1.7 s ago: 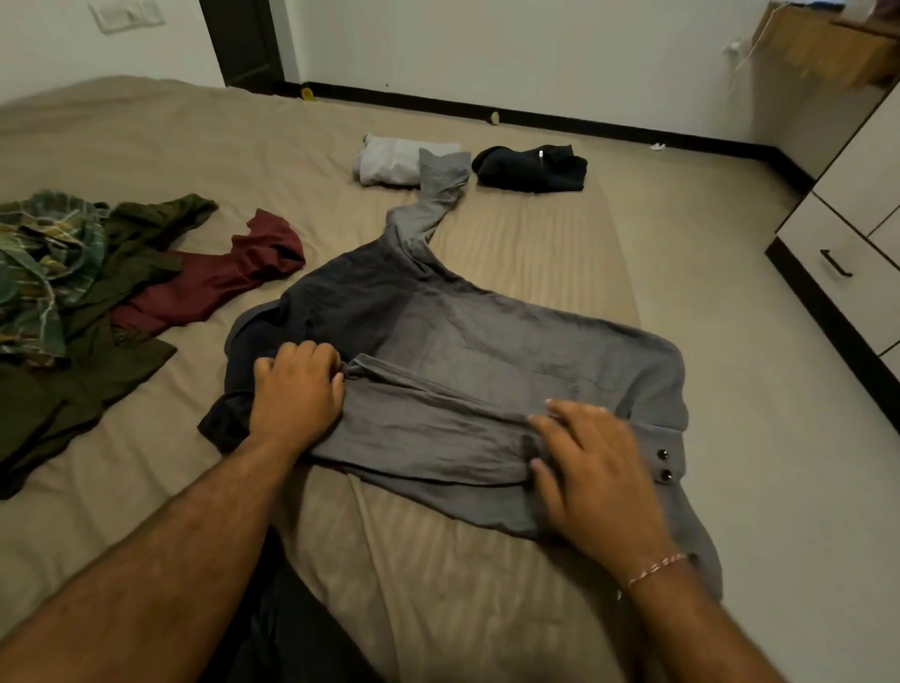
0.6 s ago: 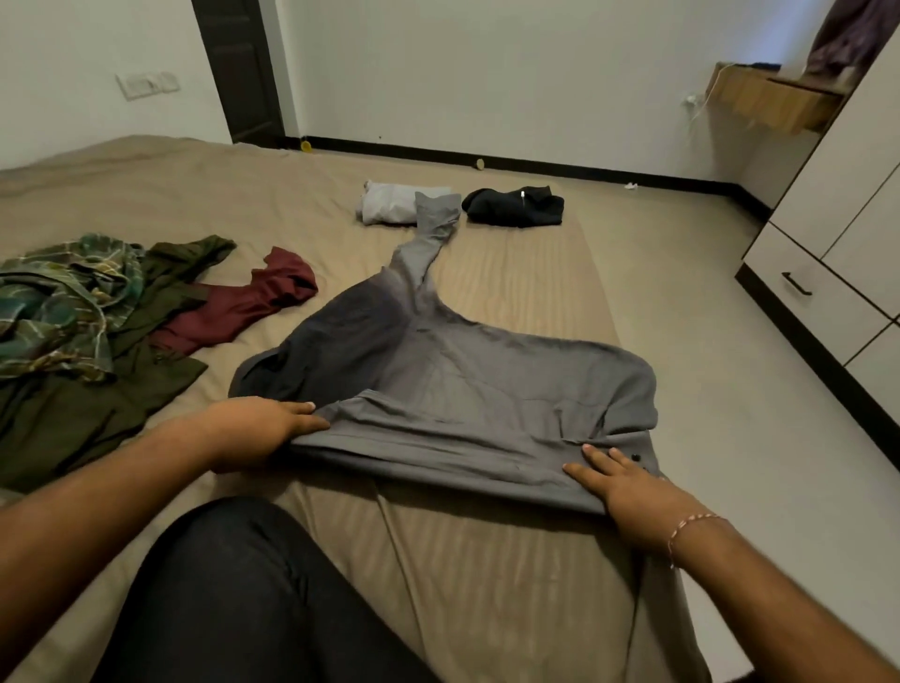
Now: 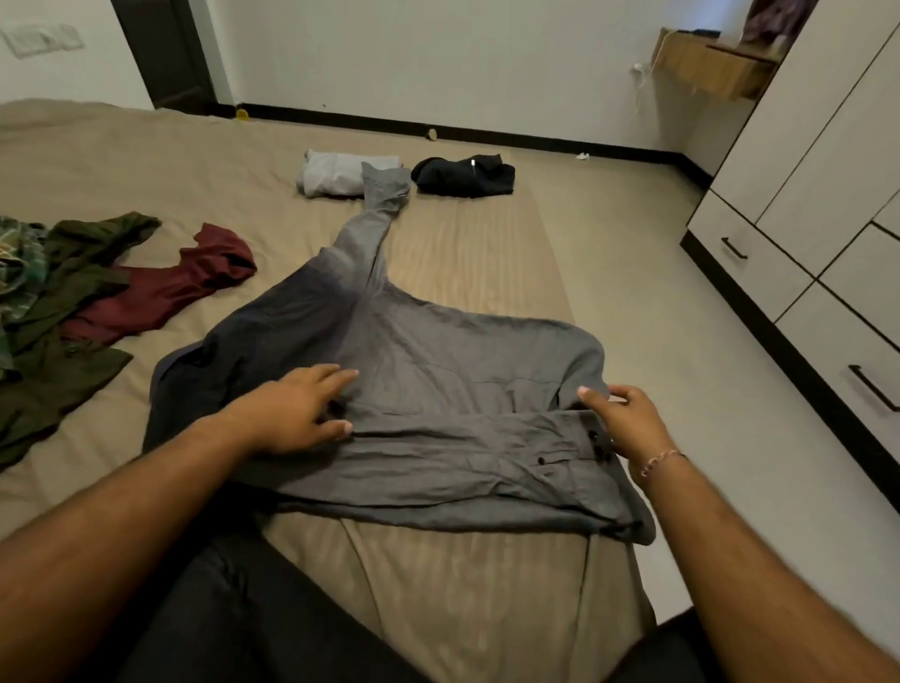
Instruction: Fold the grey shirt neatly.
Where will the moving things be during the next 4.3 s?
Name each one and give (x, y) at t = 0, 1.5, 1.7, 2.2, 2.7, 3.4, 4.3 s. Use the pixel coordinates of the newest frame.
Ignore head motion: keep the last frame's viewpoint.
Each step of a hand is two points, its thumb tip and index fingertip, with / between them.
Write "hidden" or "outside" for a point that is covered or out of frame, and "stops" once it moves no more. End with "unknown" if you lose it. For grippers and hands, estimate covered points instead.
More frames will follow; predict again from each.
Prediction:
grey and black button-up shirt: (401, 408) (406, 421) (400, 435) (373, 430) (401, 435) (390, 434) (328, 423)
left hand: (352, 428)/(356, 371) (336, 327)/(342, 317) (324, 405)/(323, 401) (457, 448)/(467, 430) (538, 467)/(516, 404) (374, 410)/(348, 378) (277, 337)/(278, 342)
right hand: (576, 389)/(595, 394) (597, 356)/(579, 337) (602, 441)/(579, 419) (531, 443)/(532, 402) (604, 413)/(618, 420) (493, 450)/(498, 406) (357, 314)/(360, 317)

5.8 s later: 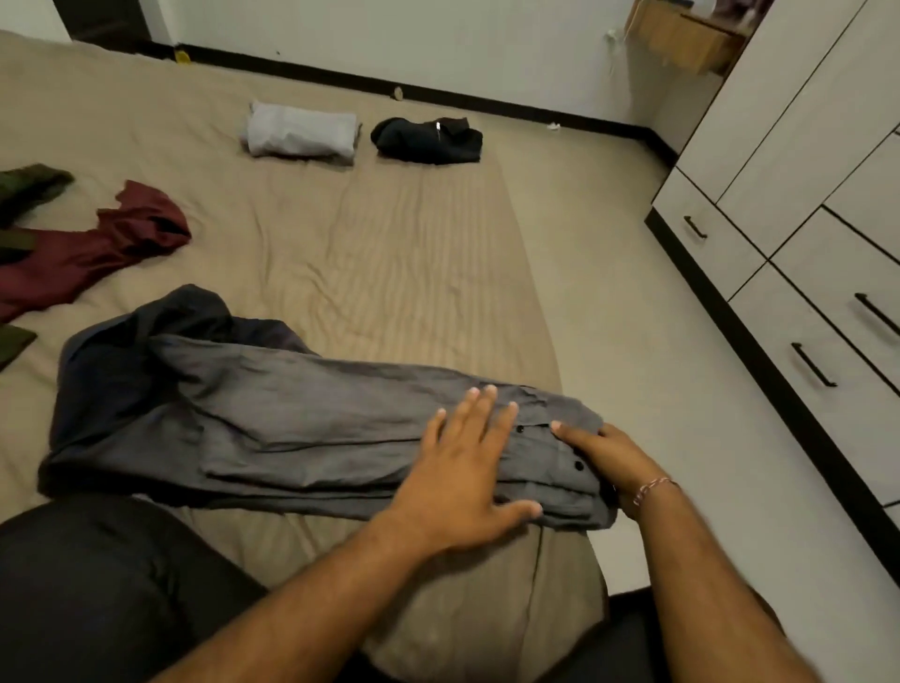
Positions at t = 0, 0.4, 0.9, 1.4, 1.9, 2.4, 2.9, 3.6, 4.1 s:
grey and black button-up shirt: (323, 423) (332, 431) (305, 419) (284, 424) (281, 416) (301, 409) (354, 435) (384, 424) (348, 427)
left hand: (538, 501)/(510, 398) (576, 503)/(525, 401) (484, 421)/(484, 422) (393, 462)/(383, 393) (489, 471)/(444, 407) (466, 410)/(466, 370) (402, 414)/(390, 373) (429, 404)/(429, 367) (316, 402)/(313, 382)
right hand: (546, 429)/(554, 429) (569, 422)/(567, 410) (521, 392)/(508, 383) (402, 466)/(389, 429) (490, 415)/(483, 408) (522, 391)/(490, 390) (469, 439)/(485, 401) (493, 395)/(488, 383) (386, 409)/(388, 415)

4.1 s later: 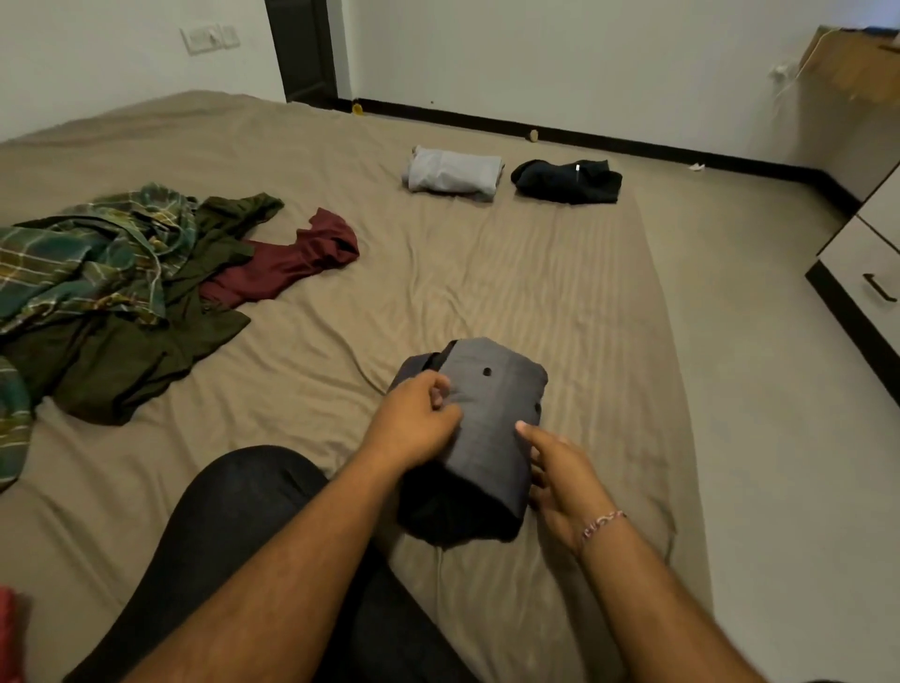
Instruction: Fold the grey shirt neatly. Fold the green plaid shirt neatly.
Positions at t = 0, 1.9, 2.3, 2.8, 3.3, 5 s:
grey and black button-up shirt: (474, 437) (171, 370) outside outside outside hidden
green plaid shirt: (91, 265) (91, 265) (91, 265) (91, 265) (91, 265) (314, 373)
left hand: (451, 408)/(449, 390) outside outside outside outside (389, 442)/(393, 372)
right hand: (512, 426)/(511, 433) (250, 290)/(249, 298) outside outside outside (639, 442)/(628, 441)

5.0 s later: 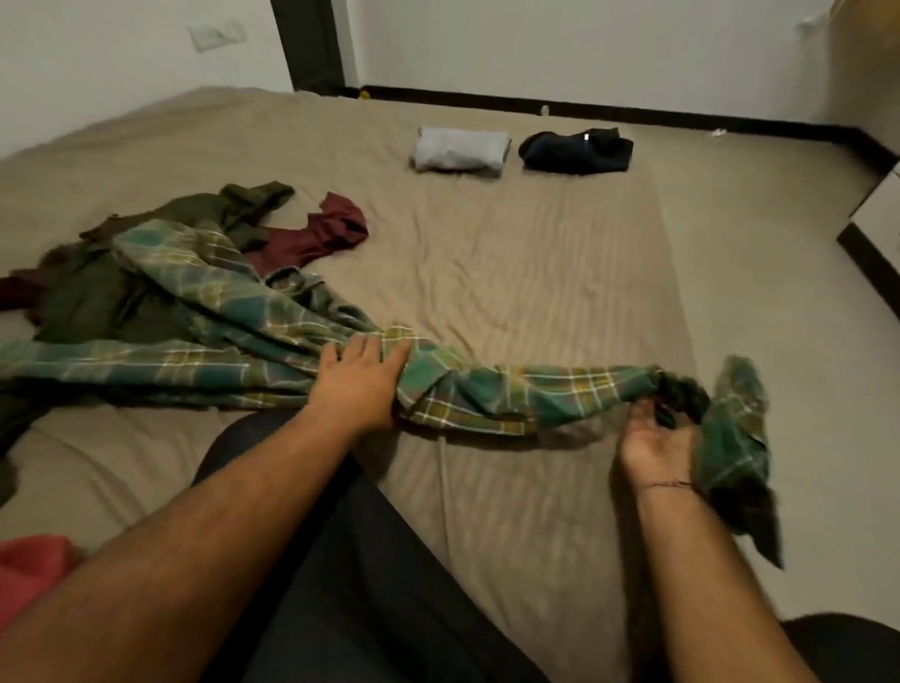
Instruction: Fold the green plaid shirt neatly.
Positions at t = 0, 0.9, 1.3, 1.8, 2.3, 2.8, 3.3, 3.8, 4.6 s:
green plaid shirt: (330, 352) (376, 373) (370, 378) (374, 380) (432, 376) (481, 205) (494, 69) (501, 103) (483, 182)
left hand: (400, 407)/(402, 341) (476, 363)/(487, 337) (431, 353)/(441, 334) (537, 408)/(533, 375) (464, 251)/(489, 268) outside unknown
right hand: (646, 399)/(637, 401) (583, 381)/(599, 361) (616, 420)/(621, 402) (544, 423)/(540, 396) (505, 277)/(488, 290) outside outside outside outside

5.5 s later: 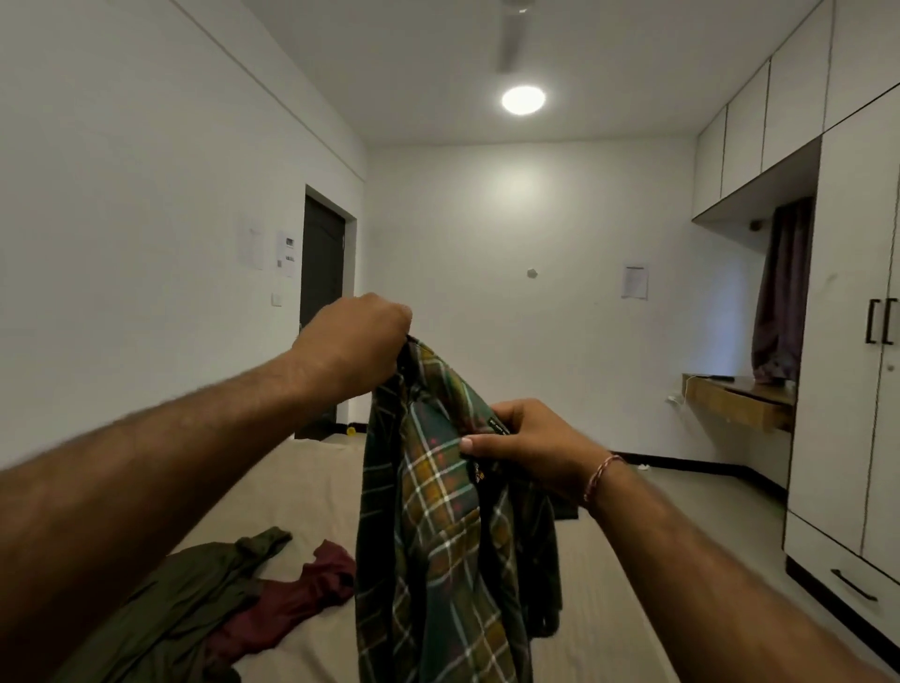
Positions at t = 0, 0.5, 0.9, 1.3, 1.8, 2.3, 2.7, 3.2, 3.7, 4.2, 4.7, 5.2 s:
green plaid shirt: (450, 535) (510, 490) (514, 450) (507, 526) outside outside outside outside outside outside outside outside
left hand: (399, 336)/(395, 335) (446, 321)/(438, 326) (399, 246)/(385, 267) (380, 316)/(385, 320) outside outside outside outside outside outside outside outside
right hand: (462, 444)/(467, 449) (642, 371)/(629, 373) (678, 300)/(675, 302) (674, 370)/(678, 378) outside outside outside outside outside outside outside outside

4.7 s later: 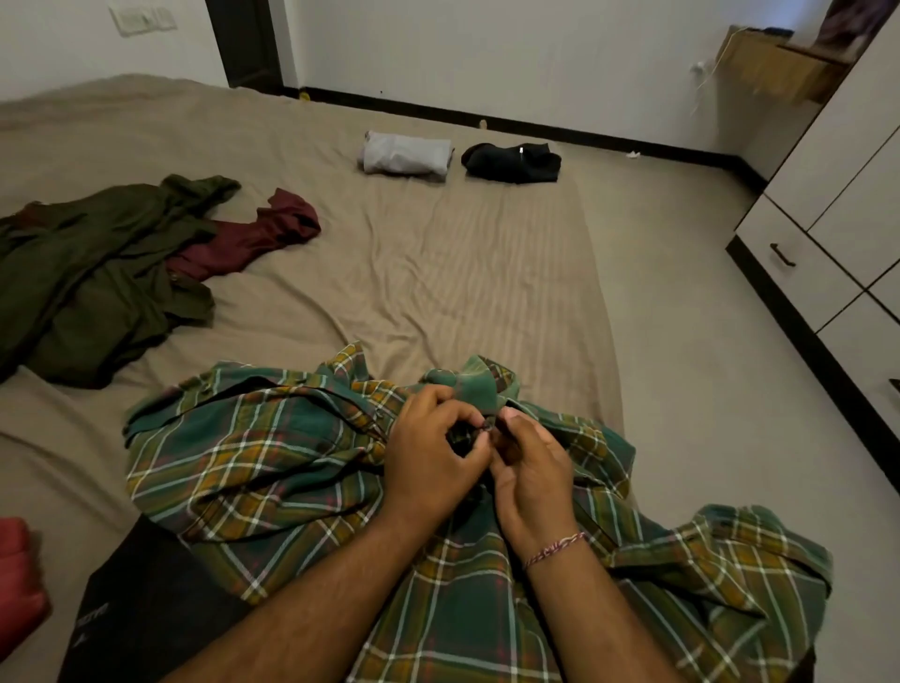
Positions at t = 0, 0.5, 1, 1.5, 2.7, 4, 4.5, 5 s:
green plaid shirt: (464, 528) (459, 524) (458, 520) (454, 527) (451, 532) (436, 533) (440, 525) (447, 527)
left hand: (484, 434)/(476, 424) (474, 419)/(465, 409) (470, 412)/(465, 408) (463, 411)/(465, 420) (458, 424)/(454, 432) (466, 438)/(465, 451) (465, 433)/(467, 442) (466, 440)/(470, 445)
right hand: (504, 416)/(497, 411) (490, 423)/(493, 413) (486, 424)/(488, 410) (477, 432)/(481, 413) (469, 440)/(470, 422) (475, 448)/(489, 453) (475, 443)/(481, 441) (478, 447)/(485, 447)

